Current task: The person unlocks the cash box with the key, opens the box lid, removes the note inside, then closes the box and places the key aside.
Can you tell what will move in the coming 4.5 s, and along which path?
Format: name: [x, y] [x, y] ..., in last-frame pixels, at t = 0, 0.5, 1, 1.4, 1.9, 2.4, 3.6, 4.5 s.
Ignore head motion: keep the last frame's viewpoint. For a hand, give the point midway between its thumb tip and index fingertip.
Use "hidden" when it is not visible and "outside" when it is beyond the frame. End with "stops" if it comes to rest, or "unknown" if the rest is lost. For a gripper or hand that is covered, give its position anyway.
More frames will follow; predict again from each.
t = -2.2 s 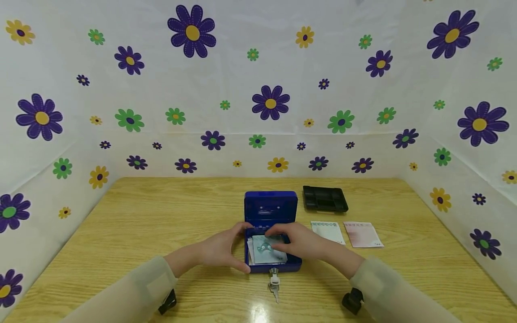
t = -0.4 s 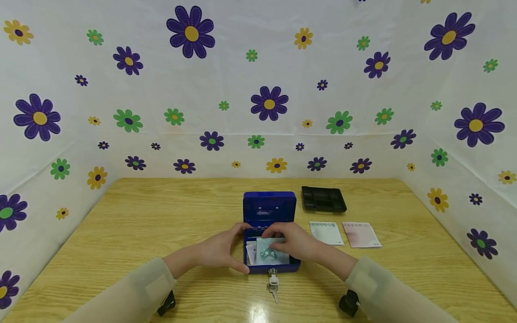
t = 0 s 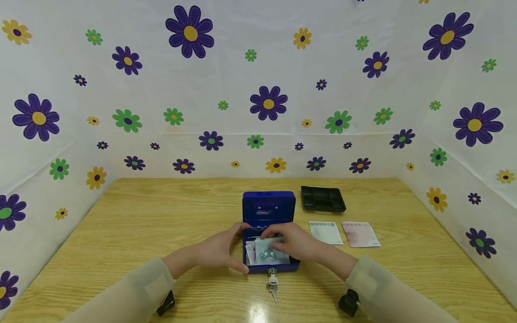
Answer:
teal play banknote with cartoon animal: [272, 250] [277, 242] [303, 234] [341, 233] [379, 232] [394, 233] [394, 235] hidden
right hand: [266, 241] [271, 228] [297, 218] [334, 216] [371, 215] [383, 218] [382, 222] [342, 224]

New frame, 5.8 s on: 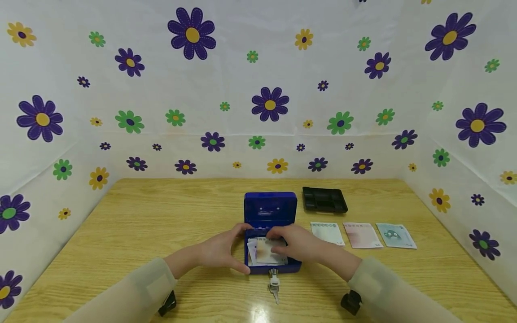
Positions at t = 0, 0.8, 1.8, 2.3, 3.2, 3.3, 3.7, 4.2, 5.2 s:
cream and brown play banknote: [271, 250] [271, 253] [273, 253] [275, 250] [297, 233] [302, 232] [327, 238] [342, 255] [334, 265]
right hand: [269, 242] [270, 248] [268, 246] [268, 238] [292, 216] [298, 215] [321, 220] [333, 236] [324, 249]

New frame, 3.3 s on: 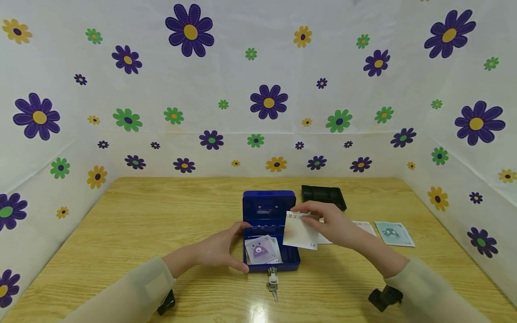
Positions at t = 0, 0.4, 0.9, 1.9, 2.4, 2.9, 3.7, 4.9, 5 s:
cream and brown play banknote: [301, 231] [325, 236] [341, 254] [334, 264] [333, 263] [328, 268] stops
right hand: [297, 213] [320, 219] [332, 234] [322, 247] [323, 248] [319, 240] [267, 243] [263, 245] [263, 245]

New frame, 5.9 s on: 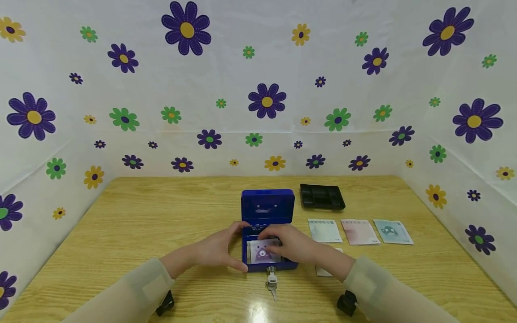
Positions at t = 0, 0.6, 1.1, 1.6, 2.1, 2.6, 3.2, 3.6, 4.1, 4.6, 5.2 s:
purple play banknote with cartoon bear: [265, 251] [266, 251] [274, 238] [304, 232] [345, 238] [367, 248] [370, 261] stops
right hand: [263, 242] [263, 240] [271, 225] [301, 218] [339, 223] [360, 233] [358, 247] [360, 249] [360, 246] [326, 232] [274, 240]

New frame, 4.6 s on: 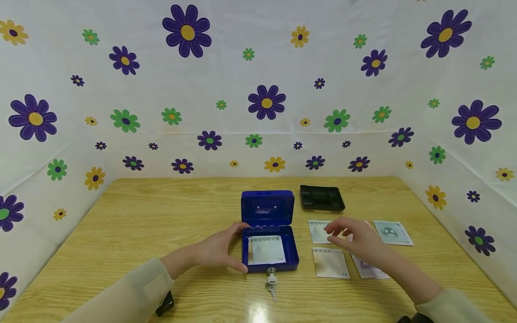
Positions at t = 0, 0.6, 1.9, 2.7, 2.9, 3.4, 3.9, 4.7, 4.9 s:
pale green play banknote: [267, 249] [267, 249] [269, 253] [271, 251] [271, 251] [275, 243] [308, 233] [390, 245] [404, 249]
right hand: [325, 232] [274, 240] [266, 245] [267, 240] [267, 240] [272, 227] [305, 217] [382, 226] [394, 231]

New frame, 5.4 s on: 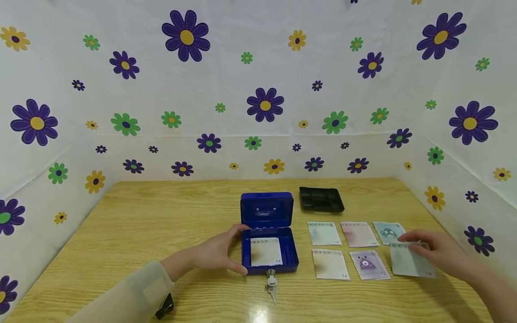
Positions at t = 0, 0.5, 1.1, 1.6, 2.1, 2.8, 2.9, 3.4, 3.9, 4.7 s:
right hand: [398, 241] [394, 246] [394, 245] [369, 227] [312, 229] [268, 241] [266, 242] [264, 244] [263, 245] [264, 241]

